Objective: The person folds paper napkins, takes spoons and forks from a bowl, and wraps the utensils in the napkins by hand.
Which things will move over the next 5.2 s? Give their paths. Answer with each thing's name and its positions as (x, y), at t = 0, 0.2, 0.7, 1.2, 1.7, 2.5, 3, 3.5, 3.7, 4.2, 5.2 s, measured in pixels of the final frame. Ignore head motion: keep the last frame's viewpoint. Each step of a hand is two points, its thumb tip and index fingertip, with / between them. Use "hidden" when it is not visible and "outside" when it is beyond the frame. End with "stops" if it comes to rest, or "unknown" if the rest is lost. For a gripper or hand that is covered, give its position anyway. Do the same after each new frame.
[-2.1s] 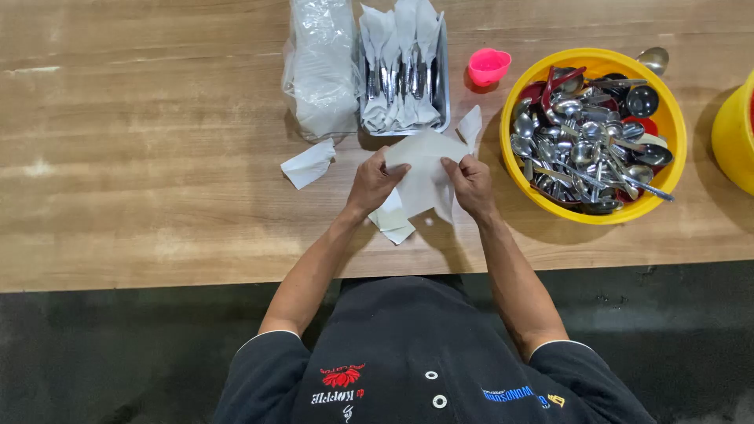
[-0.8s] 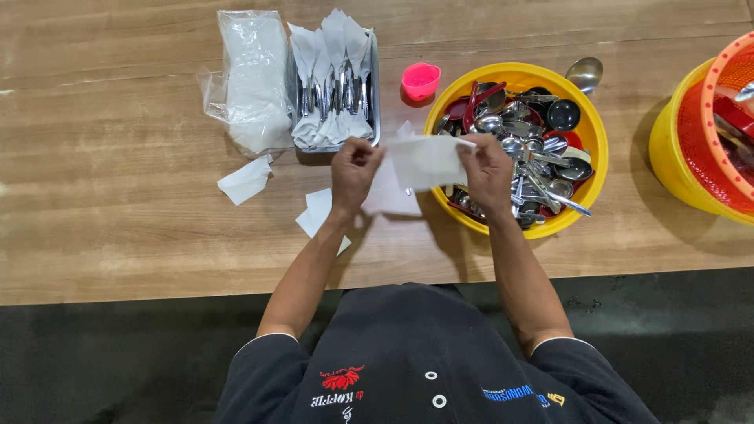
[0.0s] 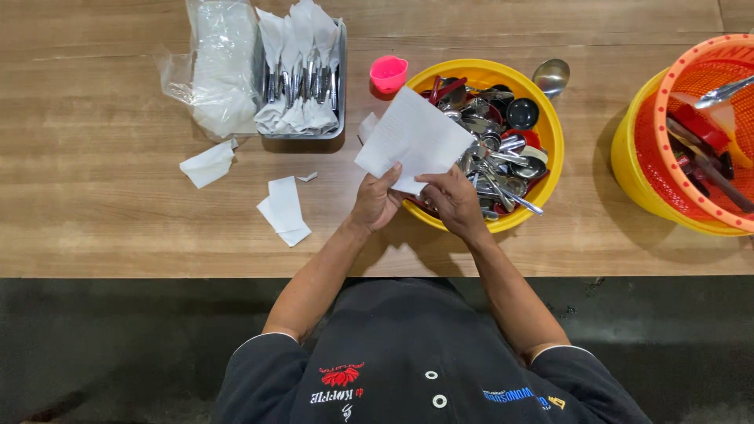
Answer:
white paper napkin: (413, 139) (419, 138) (424, 136) (419, 146) (422, 150) (413, 166) (381, 151) (390, 166) (391, 165) (413, 154) (428, 158)
metal fork: hidden hidden hidden hidden hidden hidden hidden (510, 159) (459, 167) (398, 173) (412, 177)
left hand: (396, 167)/(407, 153) (403, 168)/(408, 151) (414, 173)/(415, 160) (407, 178)/(407, 166) (404, 187)/(403, 178) (403, 186)/(408, 176) (375, 172)/(373, 158) (386, 185)/(386, 173) (387, 184)/(386, 172) (392, 171)/(401, 166) (381, 172)/(391, 156)
right hand: (426, 190)/(419, 181) (432, 178)/(430, 177) (436, 175)/(439, 175) (423, 174)/(425, 168) (419, 182)/(417, 181) (421, 188)/(417, 185) (493, 168)/(495, 155) (505, 144)/(508, 142) (464, 165)/(455, 169) (412, 188)/(410, 186) (415, 185)/(419, 182)

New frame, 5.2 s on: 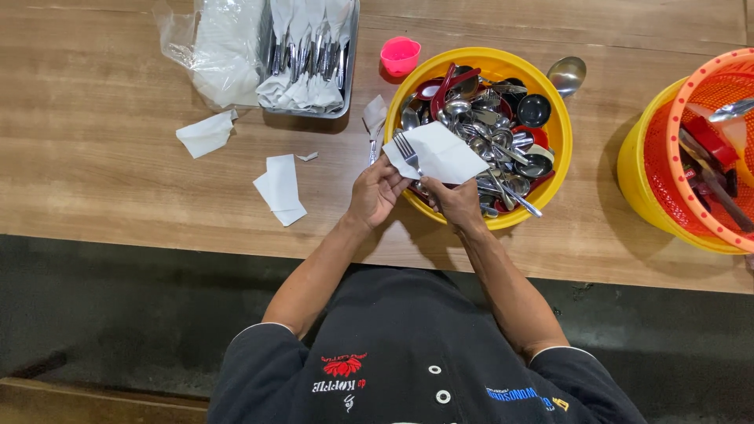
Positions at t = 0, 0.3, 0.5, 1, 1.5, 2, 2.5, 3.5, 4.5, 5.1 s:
white paper napkin: (436, 153) (437, 153) (435, 153) (442, 147) (435, 158) (429, 157) (437, 161) (428, 163) (393, 137) (393, 136)
metal fork: (419, 172) (418, 173) (418, 173) (422, 168) (416, 176) (410, 181) (416, 187) (408, 196) (384, 176) (383, 173)
left hand: (387, 165)/(397, 149) (389, 165)/(398, 159) (402, 170)/(407, 163) (395, 175)/(403, 154) (408, 172)/(411, 166) (407, 163)/(409, 163) (402, 153)/(409, 148) (399, 169)/(401, 165) (370, 155)/(373, 159) (371, 153)/(373, 155)
right hand: (422, 180)/(426, 177) (422, 182)/(425, 178) (422, 182)/(424, 178) (425, 178)/(428, 173) (424, 183)/(427, 170) (415, 191)/(419, 175) (425, 186)/(428, 181) (411, 199)/(413, 192) (492, 173)/(500, 163) (511, 158)/(504, 163)

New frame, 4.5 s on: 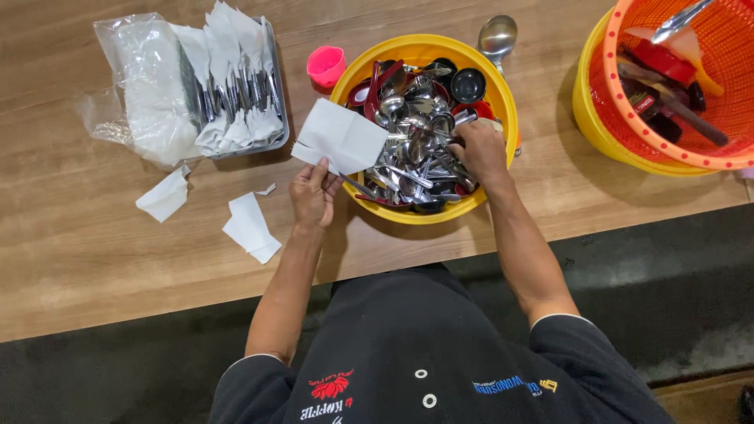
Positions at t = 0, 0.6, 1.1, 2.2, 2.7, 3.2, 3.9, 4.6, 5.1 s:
white paper napkin: (342, 137) (341, 135) (327, 129) (324, 131) (323, 130) (324, 132) (315, 129) (319, 133) (338, 139)
metal fork: (343, 177) (341, 174) (329, 169) (327, 171) (326, 170) (325, 170) (319, 168) (318, 171) (333, 178)
metal spoon: hidden hidden hidden hidden (415, 156) (423, 153) (423, 147) (435, 140) (402, 134)
left hand: (323, 160)/(327, 162) (323, 157)/(327, 159) (310, 152)/(315, 155) (308, 154)/(311, 156) (307, 156)/(309, 155) (306, 156)/(309, 156) (298, 153)/(301, 155) (301, 156)/(301, 154) (318, 158)/(322, 154)
right hand: (451, 147)/(456, 135) (463, 129)/(458, 135) (456, 130)/(458, 121) (448, 147)/(447, 144) (415, 172)/(429, 158) (423, 165)/(439, 165) (419, 171)/(435, 171) (424, 147)/(431, 152) (413, 155)/(407, 147)

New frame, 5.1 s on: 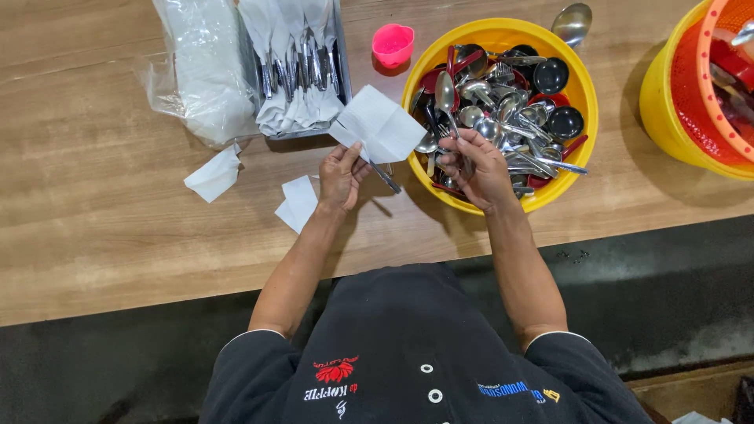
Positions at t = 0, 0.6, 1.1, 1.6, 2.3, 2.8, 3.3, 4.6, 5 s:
white paper napkin: (379, 125) (399, 112) (392, 119) (379, 118) (380, 120) (386, 119) (403, 127) (405, 133) (395, 135)
metal fork: (372, 165) (390, 156) (386, 154) (379, 154) (379, 153) (385, 153) (396, 160) stops
metal spoon: (452, 121) (382, 141) (379, 142) (370, 141) (372, 144) (382, 149) (393, 151) (397, 155) (394, 157)
left hand: (358, 144)/(361, 140) (378, 139)/(380, 135) (364, 139)/(372, 134) (358, 134)/(366, 130) (358, 139)/(362, 124) (360, 143)/(373, 134) (381, 146)/(388, 135) (388, 156)/(397, 149) (381, 153)/(388, 144)
right hand: (463, 142)/(456, 135) (398, 163)/(396, 147) (395, 165)/(389, 151) (395, 168)/(394, 153) (387, 168)/(381, 154) (399, 169)/(390, 152) (400, 170)/(401, 158) (409, 167)/(406, 166) (404, 168)/(401, 165)

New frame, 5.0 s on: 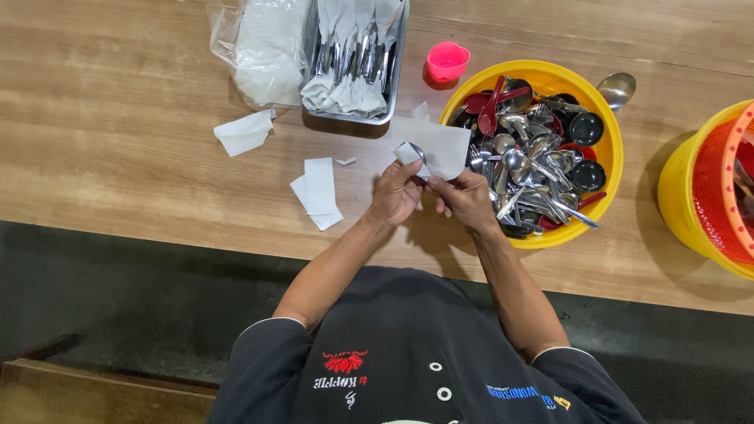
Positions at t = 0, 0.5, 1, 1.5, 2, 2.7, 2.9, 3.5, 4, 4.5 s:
white paper napkin: (432, 148) (424, 148) (413, 142) (409, 144) (412, 148) (402, 145) (419, 144) (397, 114) (391, 133) (376, 131)
metal fork: (426, 177) (430, 178) (429, 171) (429, 170) (433, 173) (423, 174) (429, 176) (419, 165) (419, 172) (410, 173)
left hand: (416, 161)/(424, 155) (422, 168)/(425, 157) (422, 164)/(415, 146) (426, 159)/(425, 148) (423, 169)/(427, 158) (417, 165)/(423, 157) (419, 171)/(422, 160) (406, 149)/(412, 143) (407, 158)/(414, 148) (394, 154)/(400, 151)
right hand: (433, 181)/(429, 178) (438, 178)/(435, 177) (435, 174)/(429, 167) (436, 177)/(432, 171) (437, 174)/(431, 167) (428, 183)/(423, 174) (434, 176)/(427, 176) (424, 185)/(426, 169) (435, 174)/(427, 192) (423, 173)/(409, 192)

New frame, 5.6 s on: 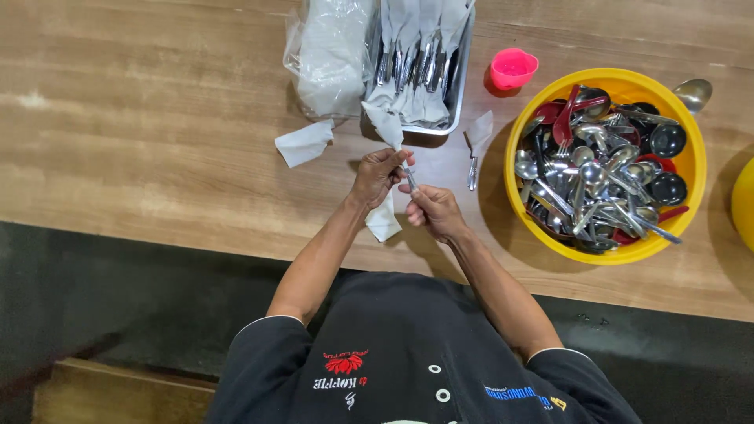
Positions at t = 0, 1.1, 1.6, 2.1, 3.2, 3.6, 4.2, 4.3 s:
white paper napkin: (385, 124) (387, 114) (427, 31) (431, 22) (429, 34) stops
metal fork: (409, 178) (403, 178) (425, 94) (427, 83) hidden hidden hidden hidden
metal spoon: (410, 177) (404, 178) (426, 94) (428, 83) hidden hidden hidden hidden
white paper napkin: (381, 210) (381, 210) (381, 210) (381, 210) (381, 210) (372, 195) (383, 200) (390, 201)
left hand: (401, 154)/(406, 156) (398, 129)/(397, 143) (384, 91)/(392, 86) (367, 171)/(370, 171) (370, 192)/(364, 183) (370, 194)/(364, 187) (389, 184)/(396, 185) (392, 179)/(399, 183)
right hand: (416, 191)/(404, 191) (397, 161)/(392, 169) (427, 77)/(425, 86) (434, 67)/(437, 72) (391, 187)/(398, 168) (394, 173)/(399, 166) (404, 176)/(409, 173) (406, 174)/(412, 171)

